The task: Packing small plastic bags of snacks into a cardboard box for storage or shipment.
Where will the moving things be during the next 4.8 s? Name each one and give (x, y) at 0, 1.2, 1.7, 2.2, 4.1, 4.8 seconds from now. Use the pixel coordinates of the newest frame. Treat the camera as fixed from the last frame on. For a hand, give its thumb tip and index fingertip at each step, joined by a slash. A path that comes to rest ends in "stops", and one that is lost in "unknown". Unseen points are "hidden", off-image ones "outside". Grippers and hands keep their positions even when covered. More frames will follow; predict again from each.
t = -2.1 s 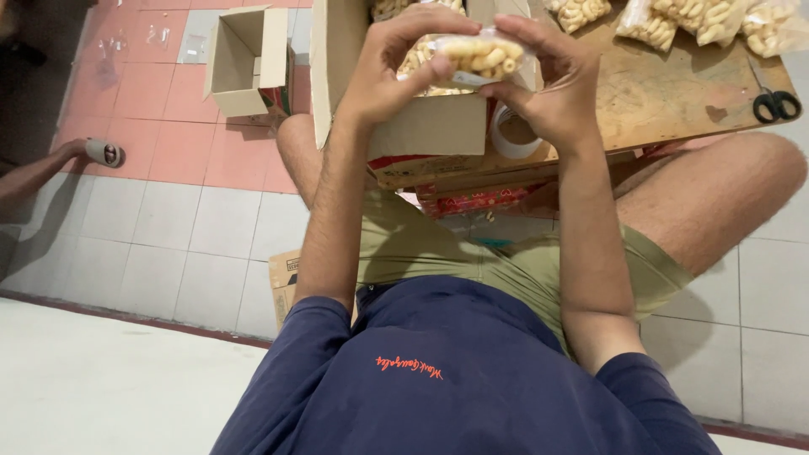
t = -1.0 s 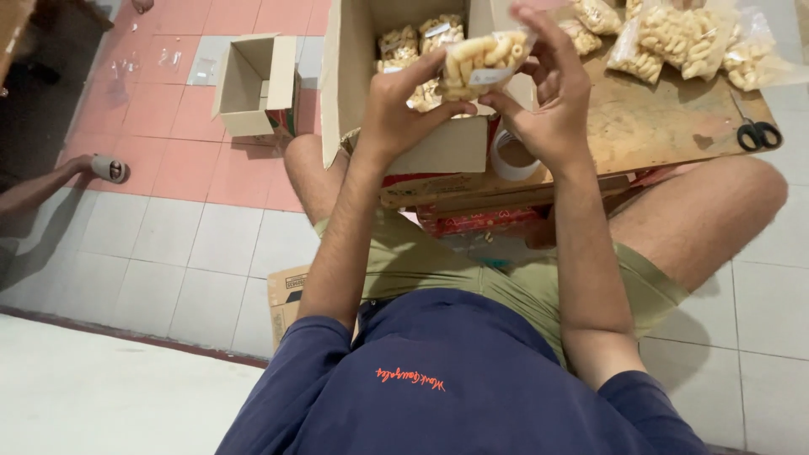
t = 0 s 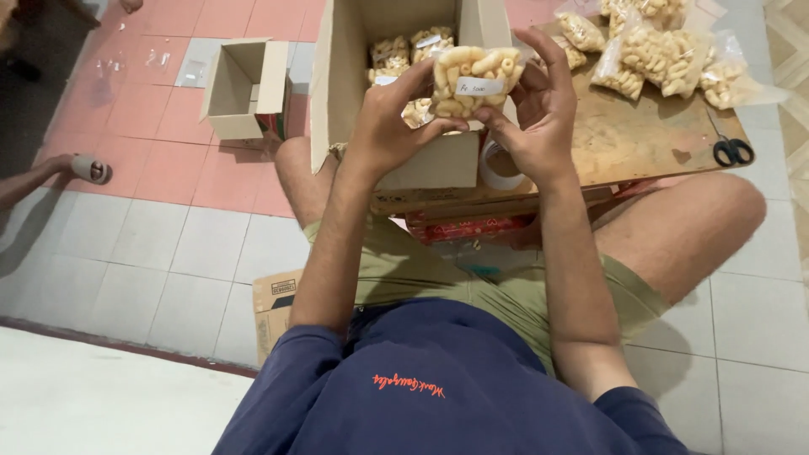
large cardboard box: (407, 96) (407, 96) (402, 100) (398, 81) (407, 98) (432, 94)
clear snack bag with label: (477, 81) (404, 68) (422, 82) (434, 92) (439, 118) (439, 118)
left hand: (459, 124)/(439, 57) (406, 104)/(380, 53) (408, 140)/(378, 114) (377, 117)/(375, 132) (401, 128)/(385, 127) (422, 102)/(410, 98)
right hand: (474, 109)/(522, 32) (406, 83)/(407, 24) (481, 85)/(545, 88) (453, 99)/(427, 81) (486, 138)/(495, 94) (641, 91)/(661, 71)

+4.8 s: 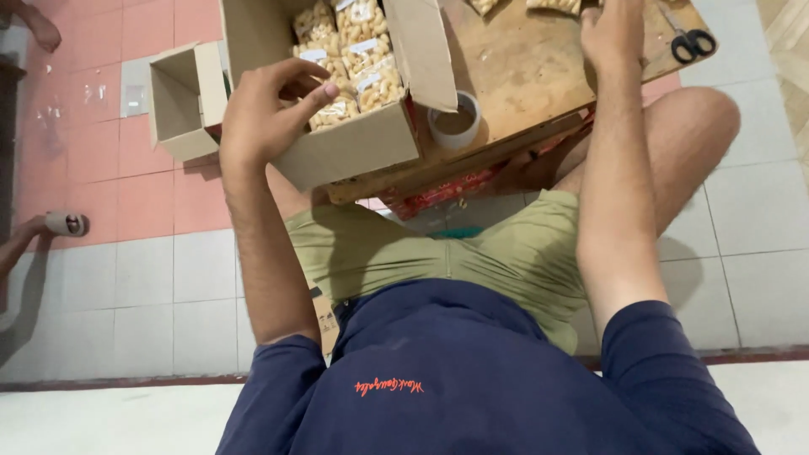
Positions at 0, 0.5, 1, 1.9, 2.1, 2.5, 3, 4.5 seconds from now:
large cardboard box: (339, 78) (324, 95) (266, 103) stops
clear snack bag with label: hidden outside (298, 38) (297, 39) (297, 40) (296, 37) (294, 28) (282, 46)
left hand: (338, 87)/(328, 85) (336, 87)/(326, 83) (267, 59)/(254, 14) (283, 49)/(268, 32) (284, 49)/(271, 31) (285, 48)/(278, 31) (290, 38)/(273, 21) (273, 36)/(274, 25)
right hand: (586, 5)/outside outside (293, 38)/(294, 1) (289, 38)/(297, 28) (288, 37)/(297, 30) (288, 25)/(299, 30) (284, 26)/(288, 16) (264, 32)/(269, 20)

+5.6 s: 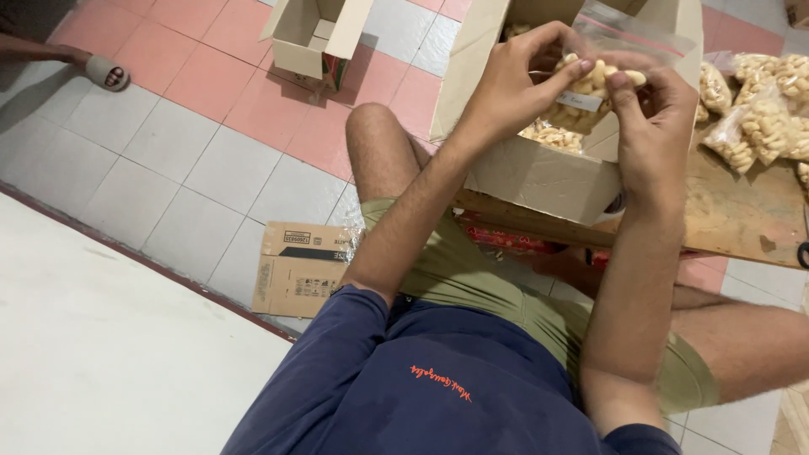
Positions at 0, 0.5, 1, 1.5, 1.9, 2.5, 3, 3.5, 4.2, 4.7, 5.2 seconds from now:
clear snack bag with label: (597, 76) (589, 70) (595, 71) (599, 70) (592, 80) (589, 82) (588, 83) (580, 81) (608, 64) stops
left hand: (593, 65)/(585, 61) (576, 50)/(572, 58) (594, 66)/(585, 47) (592, 70)/(585, 50) (590, 75)/(585, 48) (586, 73)/(580, 48) (591, 73)/(586, 48) (585, 68)/(577, 45) (601, 115)/(598, 14) (600, 109)/(592, 24) (602, 108)/(591, 24)
right hand: (611, 67)/(603, 59) (597, 87)/(614, 69) (602, 81)/(607, 45) (592, 90)/(613, 37) (573, 110)/(627, 29) (549, 127)/(607, 41) (550, 122)/(594, 56) (553, 113)/(584, 71) (606, 79)/(646, 43) (612, 74)/(653, 36) (613, 71)/(655, 35)

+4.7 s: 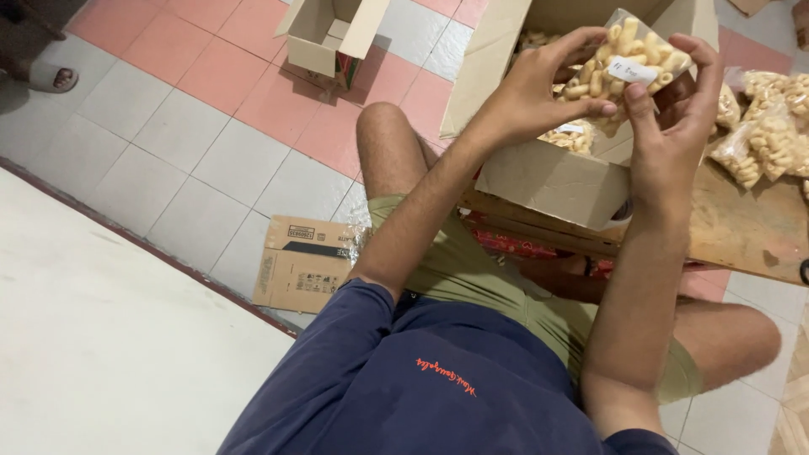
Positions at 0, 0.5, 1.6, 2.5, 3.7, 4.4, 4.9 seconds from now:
large cardboard box: (579, 114) (579, 114) (579, 114) (579, 114) (593, 96) (587, 104) (588, 106)
clear snack bag with label: (627, 68) (627, 66) (628, 70) (627, 76) (522, 105) stops
left hand: (615, 114)/(610, 29) (617, 112)/(610, 29) (610, 111)/(618, 39) (609, 118)/(622, 47) (544, 116)/(529, 129) stops
right hand: (630, 76)/(673, 42) (632, 74)/(674, 40) (614, 88)/(663, 45) (609, 95)/(662, 44) (529, 145)/(507, 147) (534, 144)/(541, 150) (540, 141)/(537, 150)

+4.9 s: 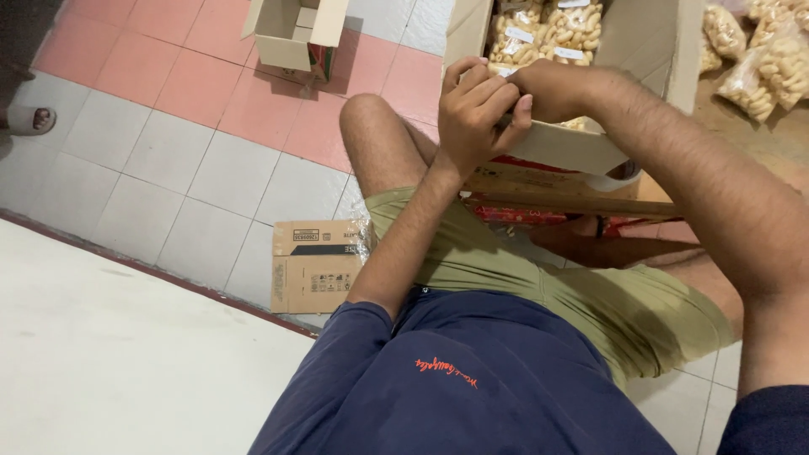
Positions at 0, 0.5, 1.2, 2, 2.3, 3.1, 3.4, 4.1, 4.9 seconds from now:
large cardboard box: (571, 70) (567, 68) (575, 82) (582, 85) (585, 85) (588, 86) (584, 85) (585, 81) (567, 112)
clear snack bag with label: (506, 73) (513, 95) stops
clear snack bag with label: hidden (696, 58) (696, 58) (696, 58) (696, 58) (696, 58) (696, 58) (686, 63) (646, 48)
left hand: (525, 93)/(512, 108) (521, 94)/(510, 105) (507, 97)/(496, 113) (509, 97)/(496, 117) (511, 97)/(496, 117) (510, 96)/(494, 118) (509, 98)/(494, 118) (507, 96)/(493, 117) (603, 47)/(602, 4)
right hand: (527, 110)/(526, 120) (535, 100)/(521, 71) (722, 113)/(715, 106) (687, 115)/(706, 90) (653, 114)/(651, 92) (647, 106)/(657, 88) (651, 99)/(673, 80) (667, 95)/(689, 73) (656, 76)/(666, 87)

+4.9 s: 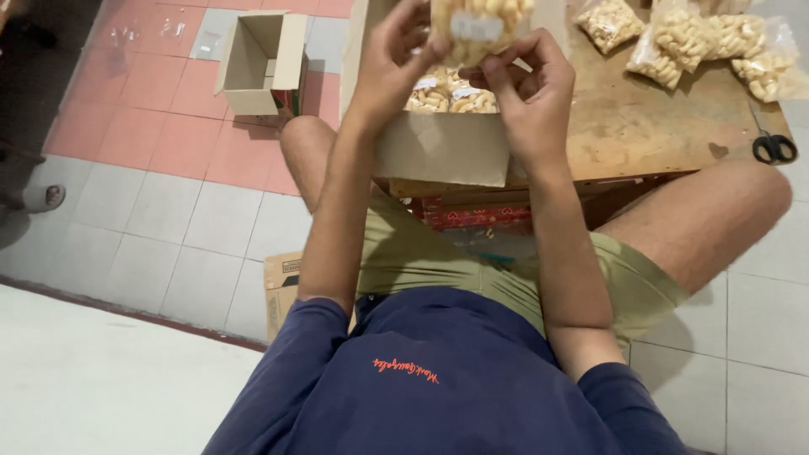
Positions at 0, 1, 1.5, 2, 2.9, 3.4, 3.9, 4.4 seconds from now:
clear snack bag with label: (480, 28) (473, 43) (460, 57) (458, 62) (458, 60) (459, 58) (465, 56) (467, 53)
left hand: (442, 34)/outside (440, 41)/(436, 28) (453, 53)/(456, 27) (452, 48)/(452, 43) (453, 43)/(454, 40) (447, 40)/(447, 25) (447, 40)/(443, 33) (448, 41)/(444, 36)
right hand: (491, 51)/(504, 58) (494, 61)/(502, 14) (476, 73)/(477, 25) (478, 76)/(466, 49) (470, 80)/(460, 44) (473, 80)/(464, 45) (473, 78)/(467, 38) (473, 77)/(475, 28)

